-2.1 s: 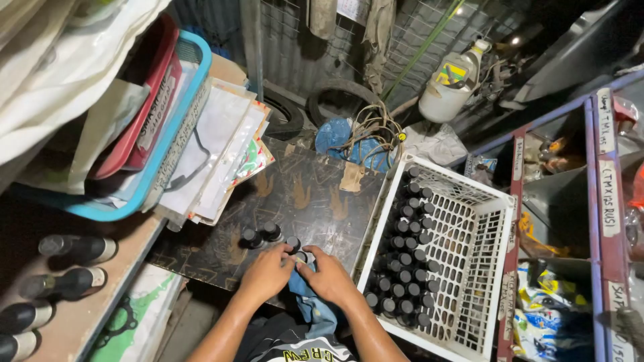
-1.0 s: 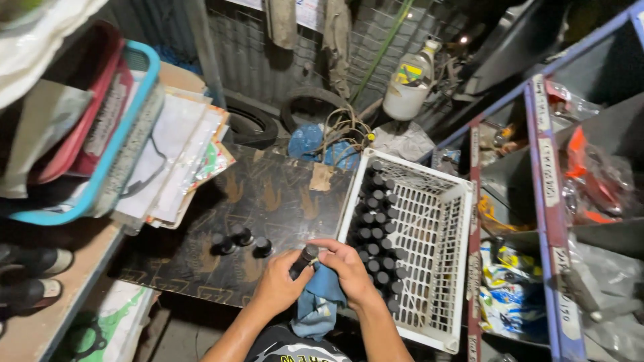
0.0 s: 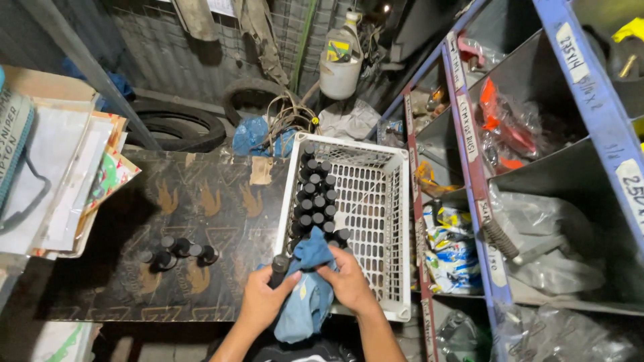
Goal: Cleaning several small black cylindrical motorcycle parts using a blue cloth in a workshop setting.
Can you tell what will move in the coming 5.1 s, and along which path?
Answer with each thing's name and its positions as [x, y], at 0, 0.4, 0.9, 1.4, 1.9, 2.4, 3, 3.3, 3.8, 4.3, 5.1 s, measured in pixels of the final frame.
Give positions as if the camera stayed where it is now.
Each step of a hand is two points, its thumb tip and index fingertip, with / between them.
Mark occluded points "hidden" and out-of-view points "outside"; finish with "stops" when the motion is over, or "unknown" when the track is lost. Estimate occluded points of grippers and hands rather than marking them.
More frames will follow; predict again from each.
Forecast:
blue cloth: [305, 290] [270, 264] [254, 271] [288, 275] [277, 261] [281, 255] [250, 264] [244, 258] [232, 258] [231, 262] [236, 269]
small black capped bottle: [279, 270] [220, 244] [215, 227] [266, 240] [245, 250] [242, 248] [230, 256] [226, 257] hidden hidden hidden
left hand: [296, 279]/[289, 283] [242, 246]/[231, 260] [234, 229]/[238, 233] [276, 248]/[276, 245] [268, 249]/[264, 255] [258, 248]/[247, 238] [249, 250]/[245, 253] [246, 253]/[244, 252] [230, 256]/[237, 261] [227, 257]/[231, 266] [227, 251]/[231, 263]
right hand: [316, 269]/[309, 254] [306, 253]/[304, 234] [257, 301]/[243, 296] [290, 277]/[284, 260] [291, 244]/[282, 253] [307, 225]/[295, 221] [250, 249]/[242, 231] [248, 254]/[235, 236] [235, 254]/[232, 257] [234, 252]/[238, 261] [237, 255]/[239, 258]

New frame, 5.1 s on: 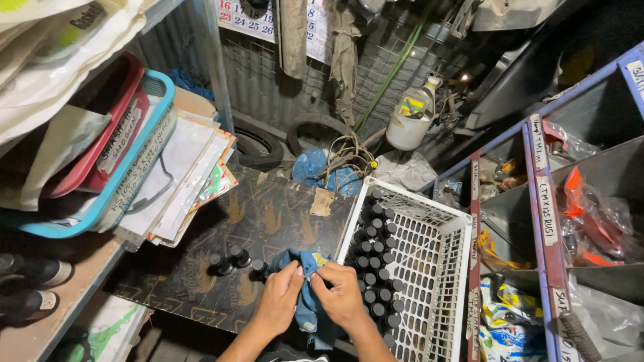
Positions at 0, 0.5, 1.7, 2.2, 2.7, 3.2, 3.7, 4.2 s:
left hand: [301, 272]/[300, 283] [296, 269]/[295, 282] [306, 269]/[305, 284] [307, 272]/[305, 289] [316, 273]/[314, 287] [313, 272]/[315, 282] [313, 271]/[315, 287] [311, 272]/[307, 291]
right hand: [313, 278]/[313, 282] [310, 274]/[303, 269] [319, 275]/[313, 270] [320, 282]/[314, 270] [324, 282]/[318, 270] [324, 282]/[317, 271] [324, 283]/[319, 275] [327, 283]/[321, 276]

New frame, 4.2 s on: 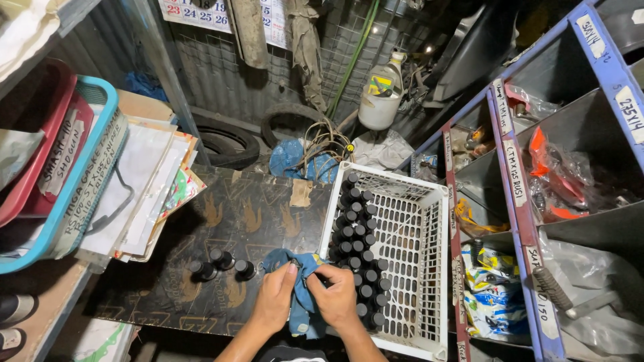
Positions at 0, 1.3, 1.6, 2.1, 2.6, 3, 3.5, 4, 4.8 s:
blue cloth: [302, 288] [304, 287] [299, 275] [309, 279] [323, 299] [297, 304] [270, 290] [292, 283] [298, 297]
small black capped bottle: hidden hidden hidden hidden [333, 322] [322, 318] [309, 312] [295, 307] hidden
left hand: [293, 269]/[292, 288] [293, 270]/[298, 289] [307, 275]/[305, 303] [332, 291]/[327, 300] [348, 323]/[341, 333] [306, 308]/[313, 310] [299, 307]/[298, 308] [306, 310]/[304, 313] [313, 301]/[311, 329]
right hand: [309, 277]/[303, 271] [303, 277]/[298, 260] [315, 260]/[308, 273] [335, 259]/[321, 267] [343, 287]/[323, 288] [311, 302]/[304, 311] [299, 276]/[289, 290] [320, 271]/[300, 263] [314, 299]/[316, 306]

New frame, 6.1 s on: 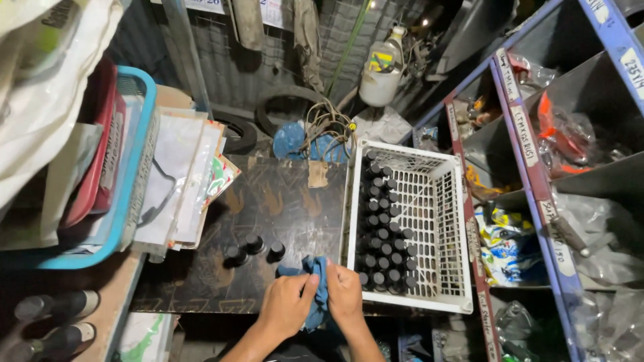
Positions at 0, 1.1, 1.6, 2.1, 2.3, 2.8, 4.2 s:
blue cloth: [313, 284] [332, 293] [311, 287] [319, 282] [324, 275] [325, 273] [303, 272]
left hand: [315, 278]/[304, 298] [325, 292]/[331, 297] [305, 276]/[308, 288] [315, 279]/[311, 289] [324, 277]/[319, 290] [325, 264]/[325, 276] [297, 263]/[299, 275]
right hand: [328, 265]/[330, 288] [338, 291]/[330, 299] [320, 281]/[315, 292] [322, 271]/[325, 276] [329, 262]/[335, 271] [326, 256]/[330, 263] [301, 258]/[305, 260]

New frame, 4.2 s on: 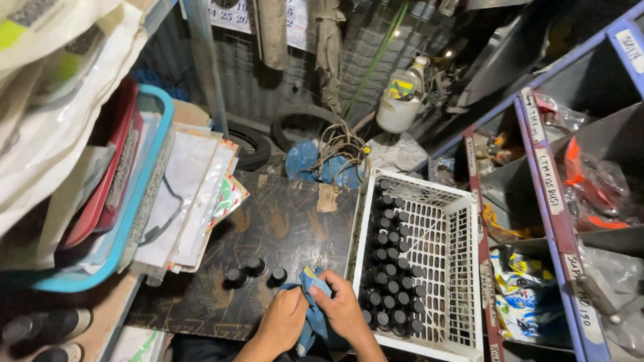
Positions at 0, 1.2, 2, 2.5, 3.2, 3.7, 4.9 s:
blue cloth: [312, 306] [324, 301] [322, 304] [322, 308] [320, 314] [319, 321] [304, 332]
left hand: [307, 295]/[308, 307] [309, 289]/[313, 304] [310, 296]/[315, 304] [310, 299]/[314, 313] [309, 302]/[314, 322] [312, 311]/[314, 333] [299, 334]/[308, 322]
right hand: [311, 290]/[316, 293] [327, 296]/[321, 279] [328, 298]/[322, 285] [322, 297]/[315, 282] [324, 307]/[314, 293] [323, 314]/[314, 300] [304, 333]/[301, 316]

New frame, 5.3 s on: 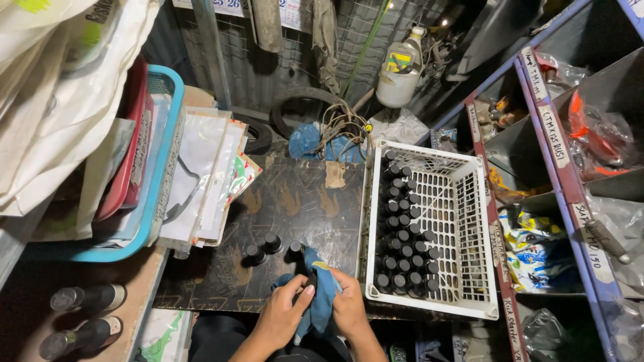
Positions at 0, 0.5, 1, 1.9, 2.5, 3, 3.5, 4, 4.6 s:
blue cloth: [317, 293] [320, 288] [327, 279] [331, 277] [332, 273] [335, 267] [333, 272] stops
left hand: [310, 290]/[311, 293] [312, 285]/[310, 292] [324, 275]/[324, 282] [325, 276]/[322, 274] [329, 266]/[328, 270] [329, 264]/[331, 270] [326, 263]/[333, 276] [314, 266]/[324, 268] [321, 264]/[330, 283]
right hand: [322, 283]/[314, 269] [324, 278]/[318, 265] [331, 272]/[323, 260] [332, 267]/[322, 259] [333, 256]/[322, 250] [333, 257]/[335, 268] [334, 260]/[322, 251] [327, 258]/[320, 257] [327, 263]/[326, 274]

